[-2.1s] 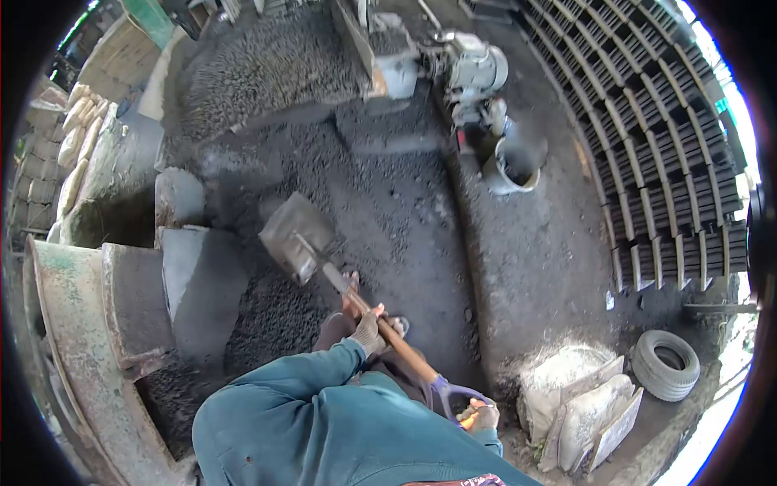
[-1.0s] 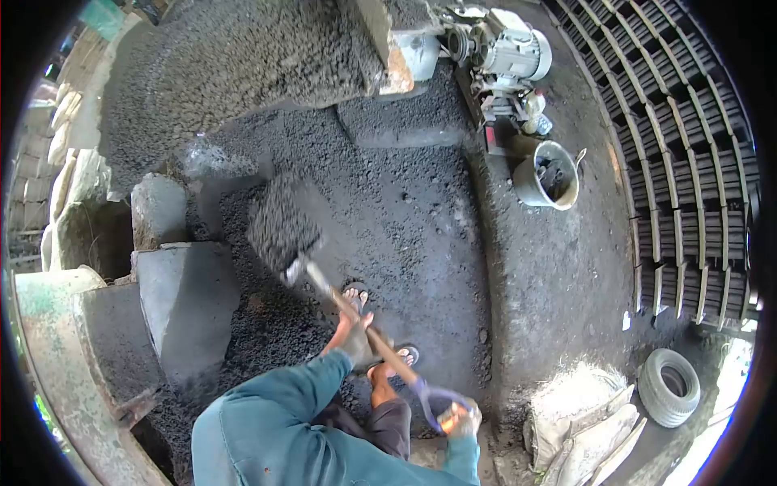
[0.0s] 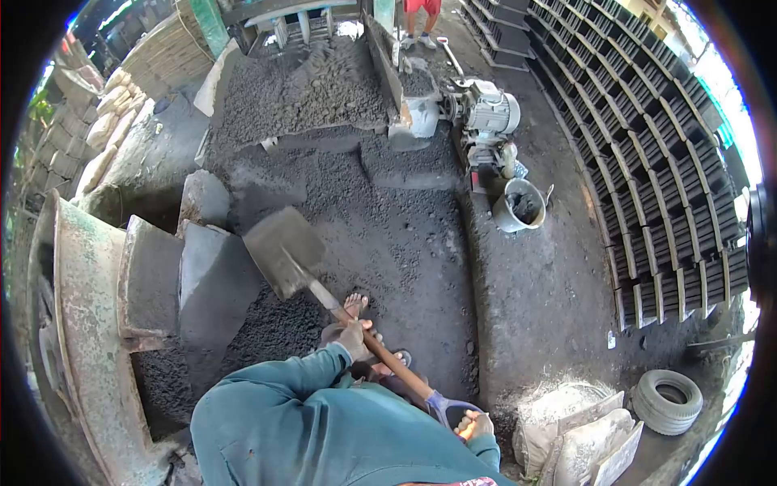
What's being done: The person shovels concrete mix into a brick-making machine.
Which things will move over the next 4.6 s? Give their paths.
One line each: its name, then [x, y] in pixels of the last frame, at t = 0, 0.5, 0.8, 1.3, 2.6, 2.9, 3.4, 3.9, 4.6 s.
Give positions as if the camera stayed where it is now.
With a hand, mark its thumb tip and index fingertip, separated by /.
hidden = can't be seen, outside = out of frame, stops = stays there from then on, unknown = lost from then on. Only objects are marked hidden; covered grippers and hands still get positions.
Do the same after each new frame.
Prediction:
wooden-shafted shovel with blue D-grip: [344, 317] [316, 233] [311, 199] [324, 249] [346, 246] [355, 274] [389, 347] [412, 231] [320, 160]
left hand: [371, 324]/[368, 324] [328, 242]/[329, 248] [319, 201]/[319, 209] [327, 262]/[327, 269] [345, 245]/[345, 255] [361, 284]/[359, 284] [408, 373]/[406, 375] [440, 248]/[433, 247] [328, 158]/[334, 170]
right hand: [467, 411]/[469, 415] [355, 296]/[353, 298] [334, 244]/[330, 244] [323, 314]/[329, 308] [356, 299]/[358, 298] [378, 339]/[381, 341] [445, 430]/[443, 431] [483, 391]/[475, 388] [392, 305]/[389, 299]

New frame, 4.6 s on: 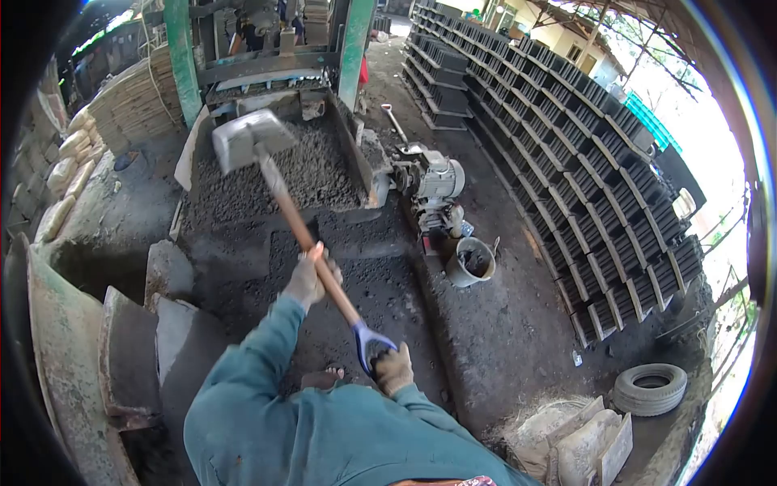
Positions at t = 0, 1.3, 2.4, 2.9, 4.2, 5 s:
wooden-shafted shovel with blue D-grip: [308, 245] [357, 302] [311, 189] [370, 307] [374, 198] [277, 143]
left hand: [320, 245]/[325, 255] [337, 288]/[375, 294] [290, 144]/[302, 155] [393, 310]/[392, 314] [348, 162]/[367, 173] [256, 156]/[271, 155]
right hand: [383, 368]/[379, 363] [479, 425]/[473, 426] [395, 283]/[392, 287] [464, 450]/[461, 450] [573, 326]/[578, 317] [349, 49]/[399, 18]

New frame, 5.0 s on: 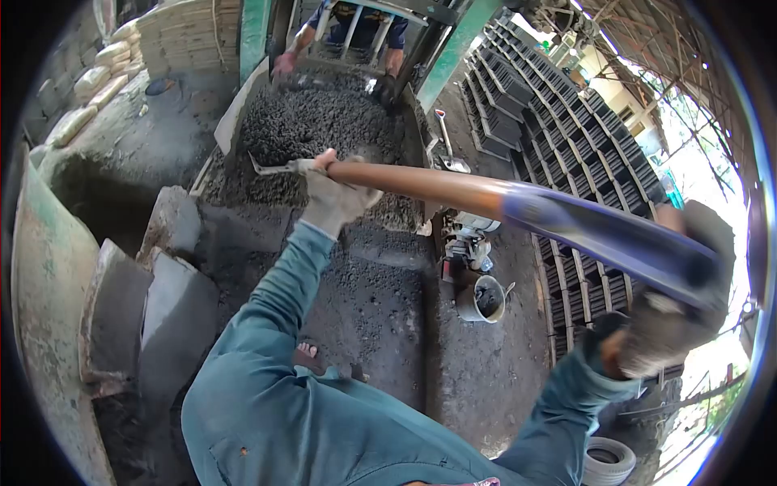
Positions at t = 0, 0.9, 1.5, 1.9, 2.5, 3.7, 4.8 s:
wooden-shafted shovel with blue D-grip: [407, 182] [366, 271] [372, 303] [375, 411] outside [345, 466] [343, 423]
left hand: [334, 154]/[353, 160] [390, 279]/[387, 283] [413, 305]/[415, 308] [316, 424]/[327, 425] outside [342, 452]/[344, 449] [378, 484]/[377, 469]
right hand: [664, 245]/[682, 202] [431, 429]/[428, 428] [483, 389]/[475, 388] [455, 340]/[452, 333] outside/[425, 484] [373, 417]/[364, 405] [314, 398]/[316, 397]

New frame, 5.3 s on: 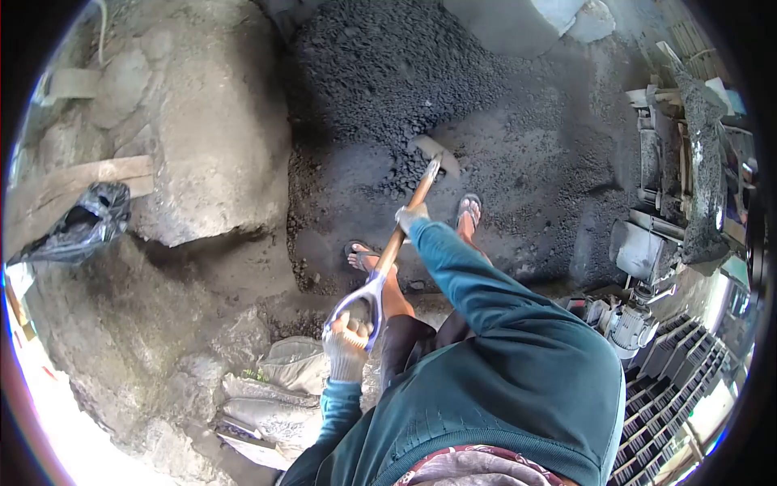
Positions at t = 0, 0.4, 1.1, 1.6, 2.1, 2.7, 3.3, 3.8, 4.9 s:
wooden-shafted shovel with blue D-grip: [406, 225] [407, 224] [483, 257] [481, 234] [401, 236] [381, 271] [342, 277] [309, 258] [309, 310]
left hand: [346, 314]/[347, 324] [367, 340]/[370, 335] [396, 305]/[398, 308] [420, 269]/[423, 271] [323, 338]/[326, 347] [339, 385]/[340, 391] [333, 389]/[339, 396] [317, 360]/[320, 363] [264, 393]/[267, 394]
right hand: [401, 208]/[411, 210] [401, 222]/[406, 218] [481, 242]/[483, 245] [480, 219]/[485, 224] [384, 234]/[397, 233] [372, 287]/[376, 283] [338, 286]/[350, 276] [321, 269]/[323, 267] [307, 303]/[314, 310]

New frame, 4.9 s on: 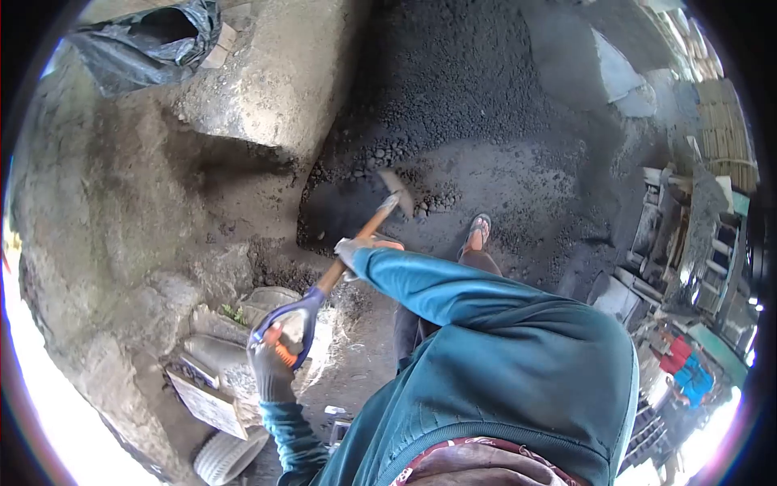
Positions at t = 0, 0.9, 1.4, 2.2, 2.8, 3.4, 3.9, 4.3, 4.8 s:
wooden-shafted shovel with blue D-grip: [352, 247] [309, 265] [483, 213] [421, 300] [399, 309] [523, 197] [525, 106] [349, 181] [423, 109]
left hand: [277, 325]/[278, 328] [266, 371]/[272, 374] [432, 266]/[432, 268] [415, 410]/[406, 402] [427, 403]/[409, 393] [534, 311]/[505, 280] [345, 173]/[373, 186] [292, 239]/[314, 247] [330, 147]/[349, 166]
right hand: [340, 243]/[344, 253] [297, 267]/[305, 270] [473, 194]/[483, 193] [390, 276]/[396, 275] [371, 273]/[372, 271] [499, 152]/[503, 153] [543, 79]/[542, 82] [328, 200]/[331, 198] [427, 94]/[429, 95]

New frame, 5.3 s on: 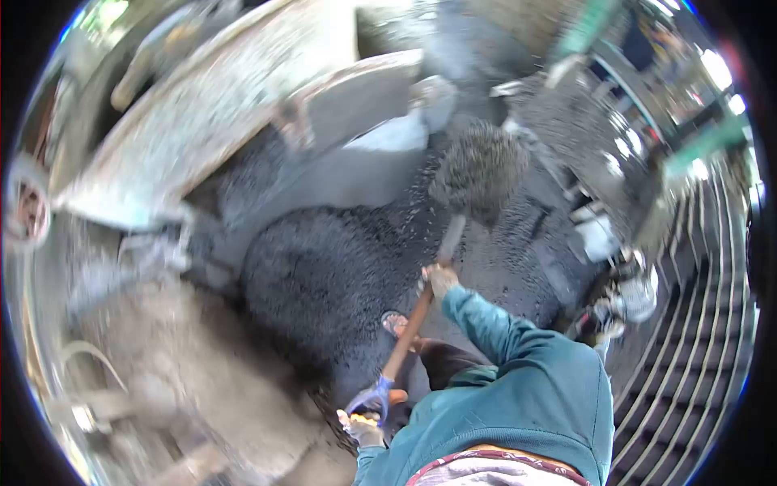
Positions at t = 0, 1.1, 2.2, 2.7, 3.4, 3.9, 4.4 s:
wooden-shafted shovel with blue D-grip: [429, 292] [364, 407] [430, 267] [562, 196] [365, 445] [330, 388] [406, 311]
left hand: [333, 413]/[356, 413] [355, 479]/[367, 477] [319, 383]/[341, 385] [500, 317]/[487, 305] outside [340, 467]/[351, 461] [334, 409]/[347, 407]
right hand: [431, 265]/[427, 271] [358, 419]/[360, 418] [430, 249]/[428, 257] [569, 160]/[563, 159] [364, 452]/[367, 453] [320, 377]/[322, 378] [395, 298]/[397, 300]

